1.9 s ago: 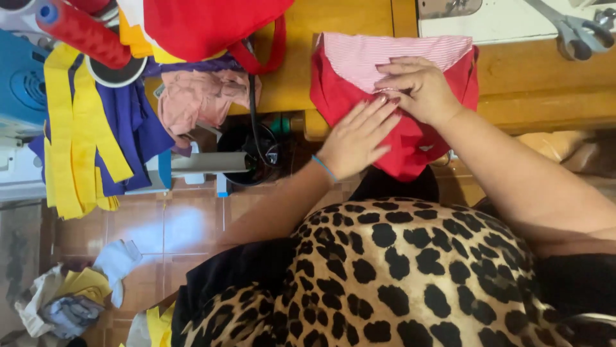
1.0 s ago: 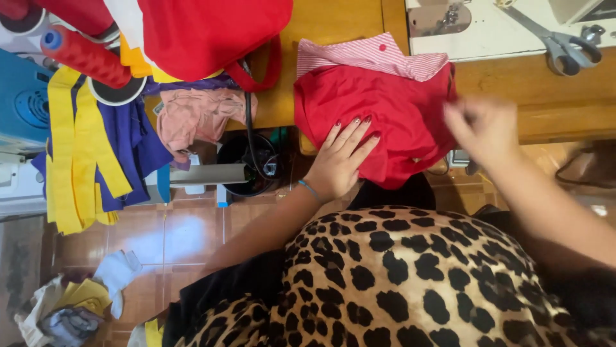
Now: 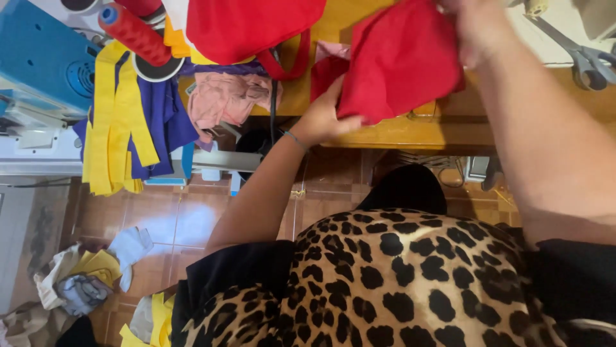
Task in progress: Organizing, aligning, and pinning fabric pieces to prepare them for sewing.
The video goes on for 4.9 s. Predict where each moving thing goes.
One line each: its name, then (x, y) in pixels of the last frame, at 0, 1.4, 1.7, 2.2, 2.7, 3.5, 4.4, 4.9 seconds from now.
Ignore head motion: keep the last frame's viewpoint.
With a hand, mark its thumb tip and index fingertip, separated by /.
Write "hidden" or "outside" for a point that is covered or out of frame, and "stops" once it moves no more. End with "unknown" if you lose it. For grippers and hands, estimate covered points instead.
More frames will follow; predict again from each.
red fabric bag with striped flap: (395, 66) (395, 101) (410, 100) (413, 98) (410, 98) (406, 97) (408, 99) (407, 103)
left hand: (369, 127)/(362, 80) (423, 180)/(421, 147) (393, 164)/(402, 126) (395, 165)/(402, 110) (389, 153)/(398, 103) (431, 175)/(428, 162) (416, 154)/(424, 140) (369, 161)/(371, 144)
right hand: (427, 25)/(421, 44) (466, 97)/(465, 101) (496, 108)/(495, 101) (481, 160)/(475, 163) (447, 168)/(441, 163) (450, 142)/(448, 146) (453, 159)/(497, 123) (475, 94)/(477, 100)

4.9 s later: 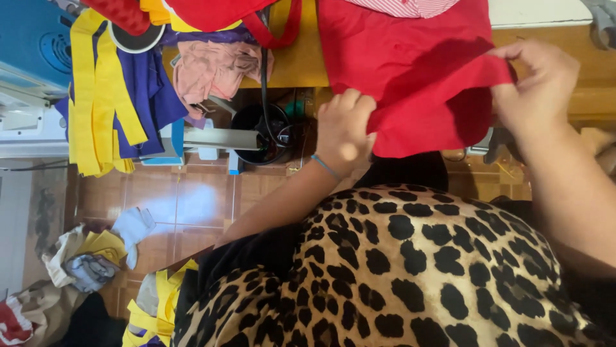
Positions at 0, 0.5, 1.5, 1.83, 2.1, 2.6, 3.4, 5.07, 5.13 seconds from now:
red fabric bag with striped flap: (409, 67) (407, 68) (403, 63) (403, 68) (401, 70) (399, 70) (408, 58) (397, 38) (397, 39)
left hand: (368, 133)/(370, 114) (329, 93)/(333, 93) (322, 120)/(326, 118) (324, 124)/(328, 123) (320, 126)/(323, 124) (314, 125)/(318, 117) (348, 55)/(344, 23) (334, 19)/outside unknown
right hand: (485, 55)/(487, 62) (513, 46)/(509, 37) (472, 130)/(468, 120) (477, 115)/(480, 104) (477, 106)/(482, 99) (490, 94)/(486, 77) (500, 66)/(503, 58) (457, 47)/(462, 13) (457, 48)/(463, 14)

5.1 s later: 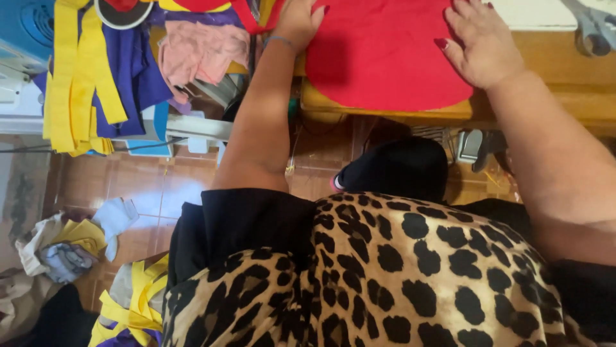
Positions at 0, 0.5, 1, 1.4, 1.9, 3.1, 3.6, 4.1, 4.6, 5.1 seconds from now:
red fabric bag with striped flap: (385, 34) (383, 39) (381, 43) (390, 34) (386, 24) (390, 17) (390, 17) (390, 17) (393, 28) (395, 28)

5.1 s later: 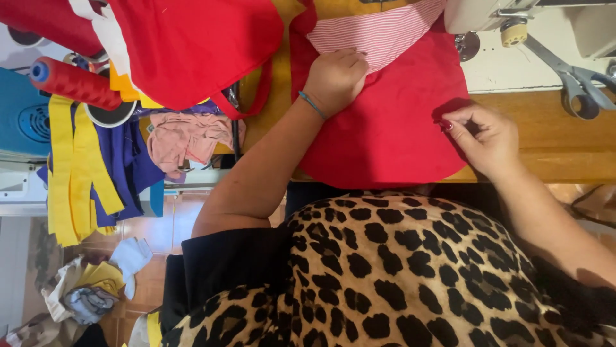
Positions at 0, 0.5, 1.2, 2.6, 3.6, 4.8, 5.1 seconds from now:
red fabric bag with striped flap: (380, 101) (380, 103) (375, 100) (366, 68) stops
metal sewing pin: (440, 122) (439, 114) (444, 107) (413, 95) (408, 81) (410, 65) (406, 65)
left hand: (354, 64)/(357, 73) (365, 104)/(374, 68) (362, 149)/(358, 107) (352, 134)/(351, 93) (362, 129)/(361, 79) (396, 105)/(392, 68) (395, 106)/(391, 68)
right hand: (446, 123)/(445, 119) (449, 121)/(449, 117) (455, 110)/(454, 110) (422, 94)/(420, 92) (420, 78)/(416, 76) (421, 62)/(412, 63) (420, 63)/(409, 61)

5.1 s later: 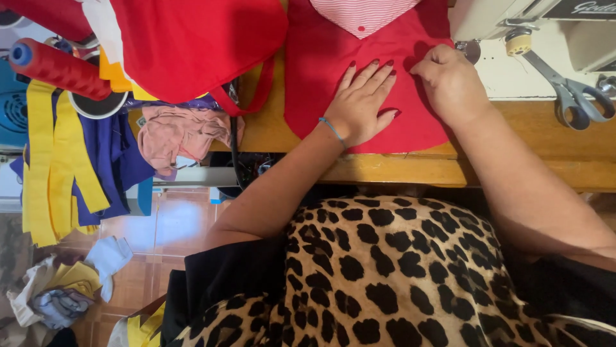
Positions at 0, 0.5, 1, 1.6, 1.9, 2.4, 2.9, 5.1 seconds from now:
left hand: (396, 112)/(394, 75) (395, 112)/(396, 75) (395, 111)/(398, 75) (395, 112)/(397, 76) (395, 112)/(396, 76) (394, 112)/(397, 76) (394, 112)/(395, 75) (407, 121)/(410, 73)
right hand: (422, 71)/(412, 68) (422, 69)/(413, 68) (421, 69)/(416, 69) (416, 69)/(415, 68) (417, 71)/(411, 69) (421, 70)/(413, 69) (413, 71)/(412, 68) outside

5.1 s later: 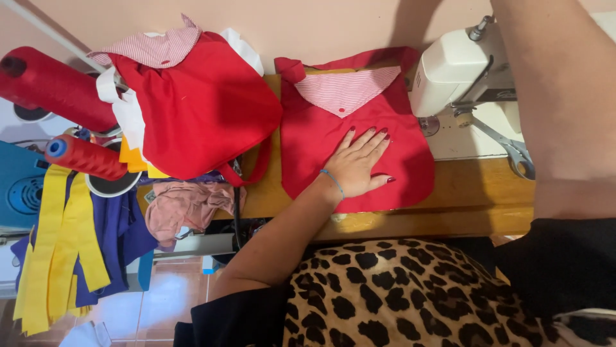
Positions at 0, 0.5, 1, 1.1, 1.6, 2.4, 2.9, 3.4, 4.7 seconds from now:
left hand: (390, 180)/(387, 141) (390, 178)/(387, 138) (384, 171)/(382, 135) (364, 156)/(366, 130) (328, 166)/(324, 143) stops

